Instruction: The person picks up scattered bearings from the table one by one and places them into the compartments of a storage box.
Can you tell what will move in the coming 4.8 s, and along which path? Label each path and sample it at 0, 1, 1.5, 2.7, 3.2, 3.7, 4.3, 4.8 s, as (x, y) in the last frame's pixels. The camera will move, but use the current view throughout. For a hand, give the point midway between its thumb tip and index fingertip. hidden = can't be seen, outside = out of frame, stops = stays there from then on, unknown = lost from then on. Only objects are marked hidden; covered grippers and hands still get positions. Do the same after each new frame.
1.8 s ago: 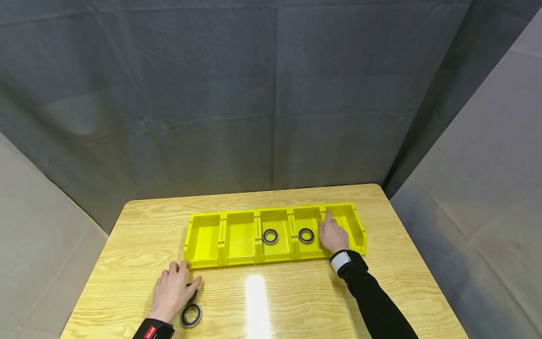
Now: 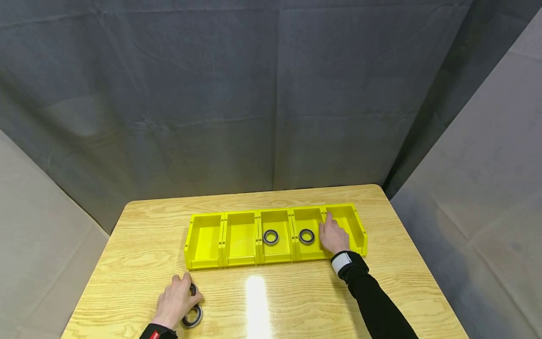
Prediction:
black and silver ring bearing: (188, 293) (212, 270) (228, 253) (239, 231) (240, 233) hidden hidden (240, 238)
left hand: (199, 288) (222, 267) (236, 250) (249, 234) stops

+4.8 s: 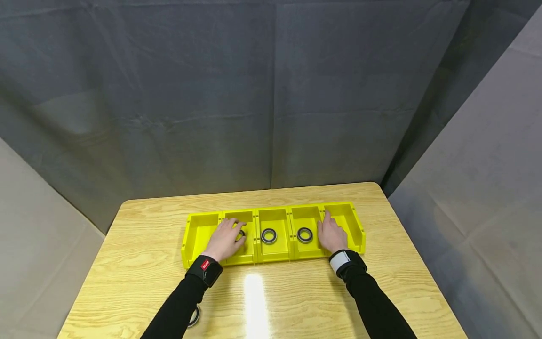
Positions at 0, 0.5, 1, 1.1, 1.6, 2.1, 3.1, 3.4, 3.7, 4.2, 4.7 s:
black and silver ring bearing: (191, 315) (191, 315) (191, 315) (191, 315) (191, 315) (190, 314) (190, 311) (191, 306) (192, 300) (194, 276) (199, 253)
left hand: (248, 231) (228, 232) (211, 262) (209, 271) (204, 297) (201, 309) (200, 312) (201, 307) (202, 300) (203, 276) (207, 250)

